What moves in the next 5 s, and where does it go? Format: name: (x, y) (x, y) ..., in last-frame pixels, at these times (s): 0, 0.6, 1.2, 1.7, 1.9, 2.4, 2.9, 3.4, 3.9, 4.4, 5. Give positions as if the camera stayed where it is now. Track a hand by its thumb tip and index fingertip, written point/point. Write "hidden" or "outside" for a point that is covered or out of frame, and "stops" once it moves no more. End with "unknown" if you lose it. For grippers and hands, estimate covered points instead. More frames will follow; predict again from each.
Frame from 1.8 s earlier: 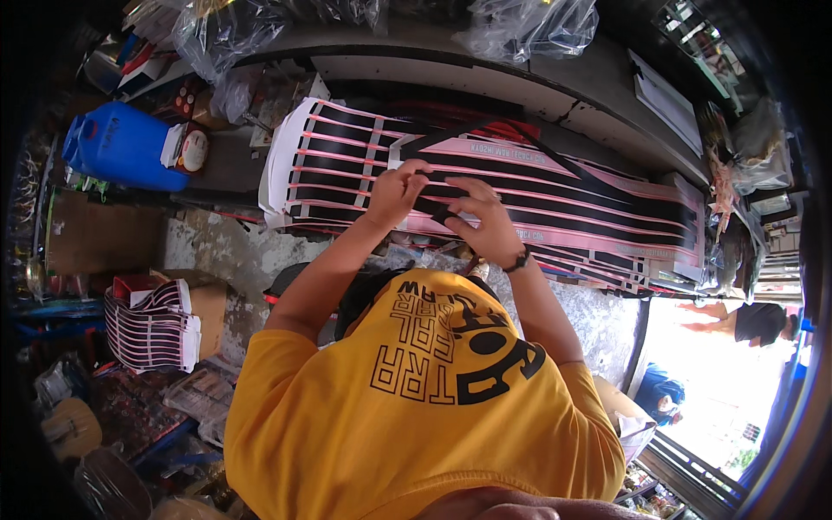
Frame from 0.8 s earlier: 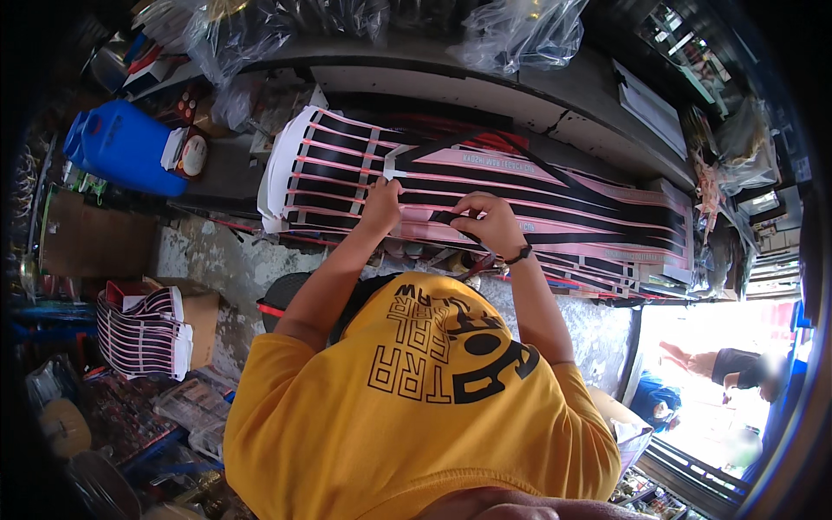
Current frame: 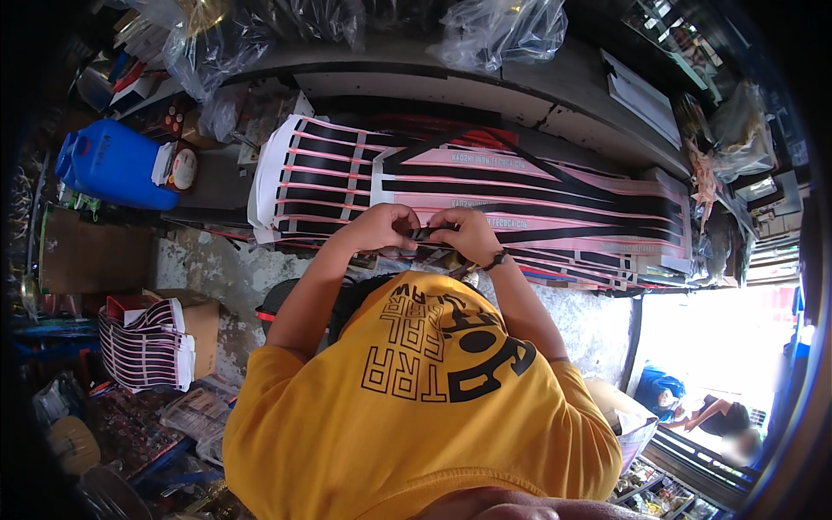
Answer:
bunch of black and red lanyard straps: (546, 218) (548, 210) (555, 203) (559, 209) (560, 206) (561, 204) (562, 203) (560, 206) stops
left hand: (408, 247)/(413, 230) (401, 190)/(389, 183) (427, 182)/(430, 170) (449, 196)/(445, 165) (450, 196)/(449, 171) (447, 183)/(448, 163) (449, 184)/(445, 162) (449, 188)/(443, 165) (447, 190)/(444, 166) (449, 185)/(445, 168) (452, 195)/(451, 177)
right hand: (436, 236)/(435, 225) (442, 214)/(444, 200) (457, 188)/(462, 177) (461, 186)/(467, 173) (463, 187)/(467, 173) (468, 179)/(472, 168) (469, 178)/(468, 168) (460, 175)/(458, 164) (456, 177)/(460, 165) (454, 180)/(457, 170) (455, 187)/(465, 175)

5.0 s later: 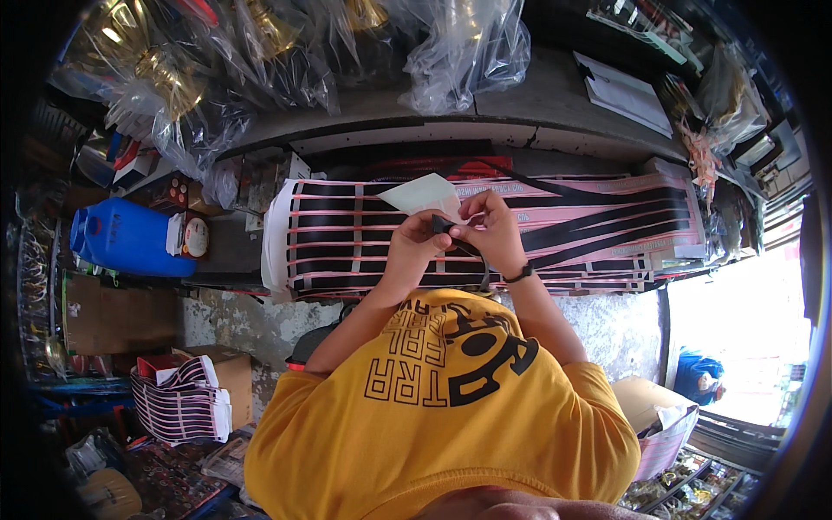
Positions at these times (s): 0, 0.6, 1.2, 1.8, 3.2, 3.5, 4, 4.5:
left hand: (450, 238)/(447, 220) (450, 206)/(446, 178) (399, 227)/(382, 215) (403, 212)/(400, 205) (436, 235)/(431, 201) (437, 234)/(433, 204) (431, 236)/(429, 207) (428, 245)/(424, 218)
right hand: (453, 229)/(461, 215) (467, 251)/(460, 250) (491, 226)/(486, 227) (461, 224)/(458, 215) (442, 225)/(444, 212) (444, 227)/(445, 213) (438, 234)/(444, 227) (442, 238)/(454, 224)

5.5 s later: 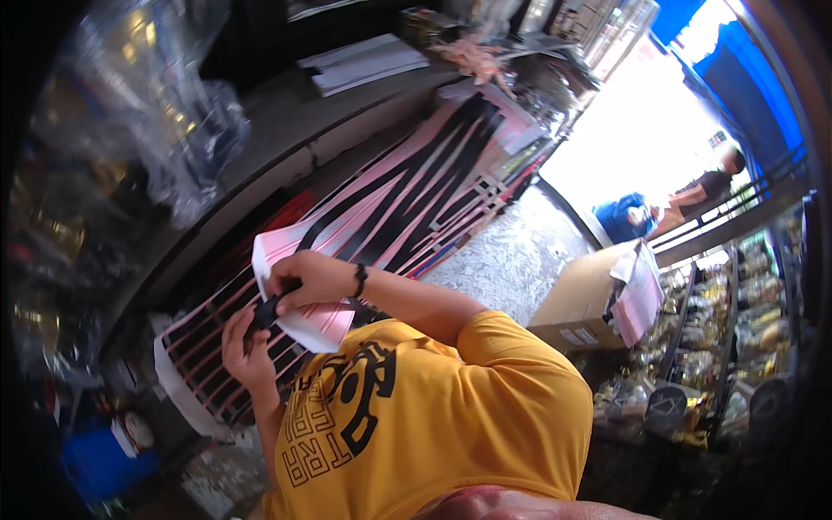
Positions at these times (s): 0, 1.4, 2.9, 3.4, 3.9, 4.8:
bunch of black and red lanyard straps: (377, 214) (377, 230) (376, 241) (374, 242) (384, 228) (390, 228)
long pink printed transfer paper sheet: (383, 201) (383, 201) (383, 201) (383, 201) (383, 201) (360, 220)
left hand: (262, 326)/(248, 308) (300, 317)/(280, 294) (278, 309)/(263, 288) (281, 309)/(265, 290) (264, 312)/(245, 297) (265, 329)/(259, 317)
right hand: (284, 315)/(284, 297) (300, 305)/(284, 287) (306, 316)/(288, 293) (295, 316)/(276, 286) (285, 322)/(254, 293) (319, 255)/(313, 206)

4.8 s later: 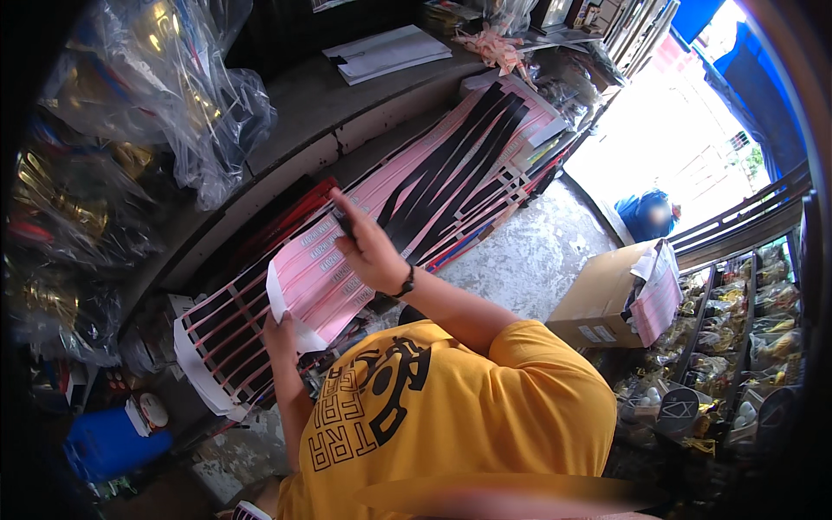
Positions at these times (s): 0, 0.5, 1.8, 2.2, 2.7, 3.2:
bunch of black and red lanyard straps: (413, 214) (514, 234) (684, 430) (695, 393) (706, 374) (705, 373)
long pink printed transfer paper sheet: (383, 208) (365, 224) (708, 270) (707, 298) (668, 259) (686, 263)
left hand: (286, 313)/(280, 301) (236, 337)/(232, 327) unknown
right hand: (342, 240)/(338, 191) (657, 239)/(678, 228) (709, 470)/(711, 487) (722, 440)/(721, 464) (728, 412)/(729, 440) (724, 410)/(725, 434)

